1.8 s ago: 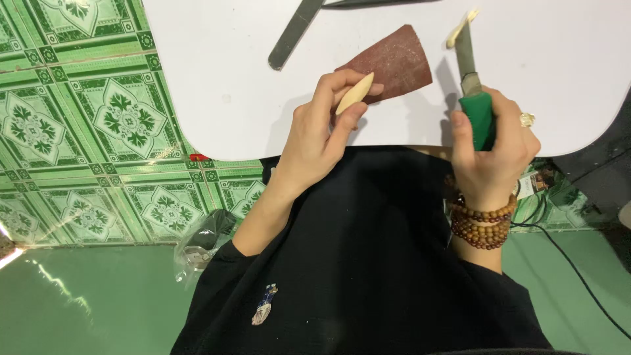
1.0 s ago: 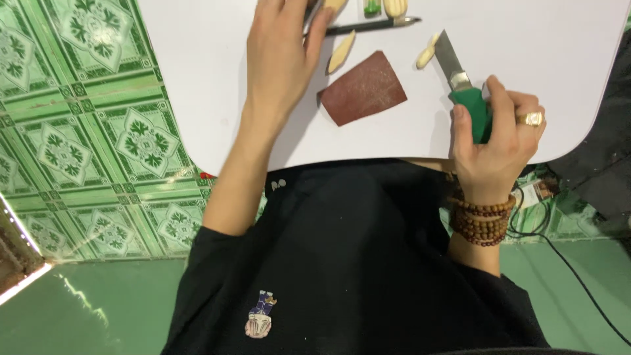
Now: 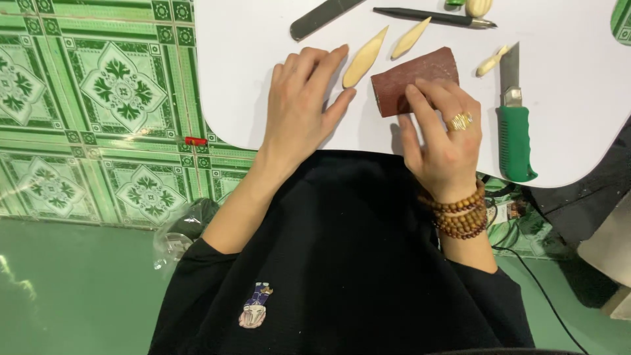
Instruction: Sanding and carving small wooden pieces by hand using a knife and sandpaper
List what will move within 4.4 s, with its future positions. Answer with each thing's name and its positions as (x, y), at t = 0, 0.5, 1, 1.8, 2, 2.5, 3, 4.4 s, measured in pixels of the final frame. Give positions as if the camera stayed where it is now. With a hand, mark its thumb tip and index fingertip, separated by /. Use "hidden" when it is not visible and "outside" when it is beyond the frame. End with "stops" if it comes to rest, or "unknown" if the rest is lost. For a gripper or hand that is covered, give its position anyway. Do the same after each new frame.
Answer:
small pointed wooden piece: (410, 38) (406, 41) (384, 68) (379, 73) (371, 73) (375, 76) (386, 72) (366, 60)
large teardrop wooden piece: (364, 59) (366, 47) (363, 49) (362, 49) (363, 50) (363, 50) (366, 50) (340, 66)
left hand: (352, 88)/(342, 48) (341, 64)/(346, 49) (339, 65)/(341, 46) (340, 68)/(341, 45) (341, 67)/(341, 46) (338, 67)/(341, 49) (340, 67)/(343, 48) (348, 82)/(334, 60)
right hand: (407, 111)/(409, 89) (438, 48)/(425, 22) (407, 61)/(402, 56) (388, 64)/(384, 55) (384, 63)/(381, 62) (374, 82)/(379, 74) (391, 72)/(384, 63) (370, 62)/(370, 49)

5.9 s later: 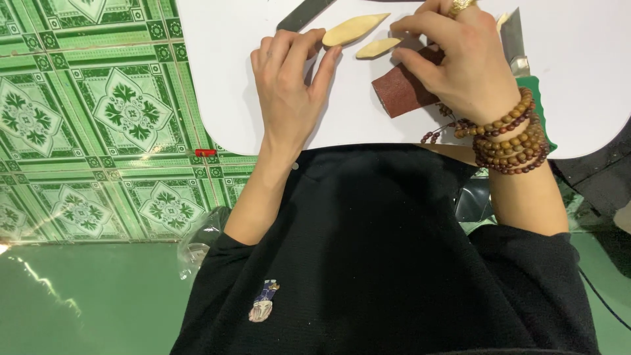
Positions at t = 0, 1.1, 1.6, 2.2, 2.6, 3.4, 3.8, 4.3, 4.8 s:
small pointed wooden piece: (378, 47) (378, 45) (378, 48) (369, 58) (365, 59) (366, 55) (370, 53) (366, 52) (364, 57)
large teardrop wooden piece: (352, 30) (341, 21) (343, 29) (356, 37) stops
left hand: (337, 48)/(325, 37) (307, 46)/(306, 21) (330, 48)/(323, 35) (339, 52)/(327, 28) (315, 58)/(324, 25) (335, 61)/(329, 26) (329, 56)/(328, 23) (326, 56)/(328, 29) (317, 57)/(325, 29)
right hand: (397, 47)/(398, 29) (406, 50)/(407, 29) (392, 54)/(394, 31) (384, 57)/(380, 49) (372, 68)/(378, 43) (389, 51)/(387, 49) (394, 54)/(399, 36) (384, 52)/(385, 48) (383, 60)/(387, 42)

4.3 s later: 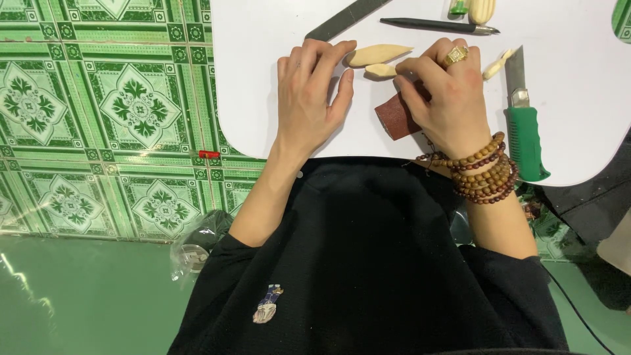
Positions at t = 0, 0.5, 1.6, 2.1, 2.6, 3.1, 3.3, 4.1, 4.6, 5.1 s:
small pointed wooden piece: (383, 70) (381, 74) (436, 129) (463, 150) (462, 143) (408, 108) (399, 105) (409, 110) (412, 117) (407, 116)
reddish-brown sandpaper: (399, 114) (399, 114) (399, 114) (399, 114) (414, 100) (404, 104) (409, 105) (407, 111) stops
left hand: (347, 70)/(352, 45) (338, 70)/(348, 45) (416, 140)/(411, 129) (418, 142)/(423, 129) (414, 124)/(405, 98) (383, 120)/(400, 86) (387, 120)/(389, 77) (391, 123)/(389, 76) (393, 127)/(392, 78) (392, 129)/(397, 78)
right hand: (400, 72)/(401, 68) (398, 79)/(403, 63) (436, 138)/(469, 106) (467, 154)/(468, 139) (472, 148)/(471, 132) (412, 111)/(417, 95) (401, 109)/(411, 105) (418, 115)/(418, 108) (418, 120)/(421, 118) (412, 120)/(415, 116)

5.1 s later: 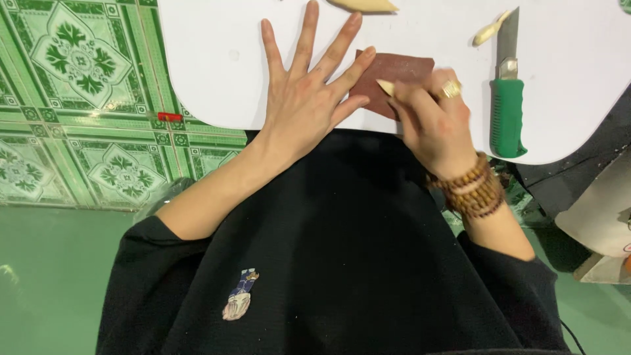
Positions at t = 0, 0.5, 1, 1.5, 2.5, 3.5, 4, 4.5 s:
small pointed wooden piece: (387, 88) (375, 82) (384, 88) (393, 100) (381, 84) (408, 96) (446, 116) (431, 135)
reddish-brown sandpaper: (390, 81) (385, 78) (390, 84) (392, 91) (384, 93) (390, 95) (399, 90) (414, 87)
left hand: (371, 101)/(378, 43) (369, 99)/(376, 45) (368, 98)/(379, 46) (372, 102)/(381, 49) (371, 107)/(382, 52) (371, 102)/(382, 49) (370, 90)/(374, 43) (423, 137)/(439, 116)
right hand: (393, 93)/(396, 89) (382, 86)/(385, 85) (393, 90)/(397, 91) (405, 101)/(403, 103) (390, 82)/(391, 86) (416, 99)/(420, 93) (462, 123)/(448, 114) (450, 128)/(423, 124)

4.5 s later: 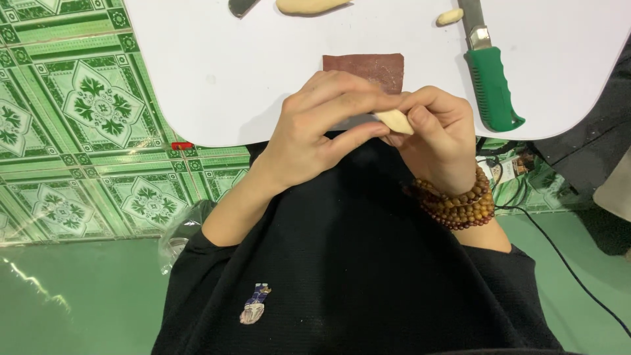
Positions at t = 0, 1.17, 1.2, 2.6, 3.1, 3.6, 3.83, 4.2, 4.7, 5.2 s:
small pointed wooden piece: (395, 120) (394, 115) (393, 114) (373, 108) (371, 62) (366, 73) (375, 86) (373, 83) (376, 87) (370, 78)
left hand: (384, 123)/(394, 100) (365, 122)/(364, 111) (365, 122)/(365, 111) (361, 110)/(363, 92) (361, 94)/(349, 42) (364, 94)/(353, 38) (365, 94)/(351, 38) (366, 96)/(351, 38) (366, 99)/(354, 40) (367, 98)/(356, 42)
right hand: (414, 110)/(391, 111) (418, 117)/(420, 102) (418, 117)/(419, 102) (393, 110)/(376, 94) (374, 73)/(379, 57) (369, 82)/(376, 77) (382, 90)/(386, 93) (381, 90)/(386, 93) (384, 95)/(386, 94) (375, 93)/(380, 83)

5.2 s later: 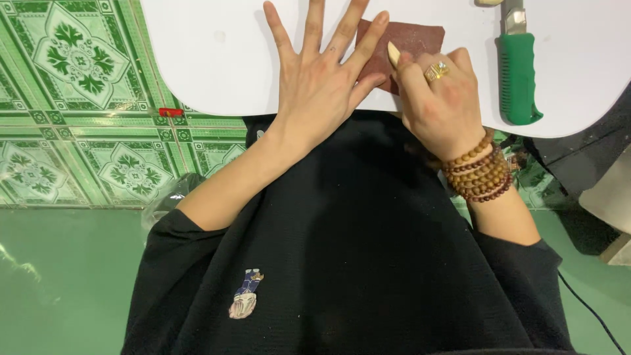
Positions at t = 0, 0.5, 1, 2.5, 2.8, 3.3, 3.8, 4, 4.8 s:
small pointed wooden piece: (394, 55) (403, 64) (392, 40) (405, 66) (394, 43) (401, 52) (400, 47) (402, 51) (400, 63)
right hand: (398, 72)/(405, 62) (409, 81)/(406, 59) (397, 58)/(394, 51) (406, 79)/(408, 80) (395, 52)/(398, 53) (408, 65)/(407, 67) (405, 60)/(402, 51) (400, 63)/(403, 55) (402, 83)/(407, 66)

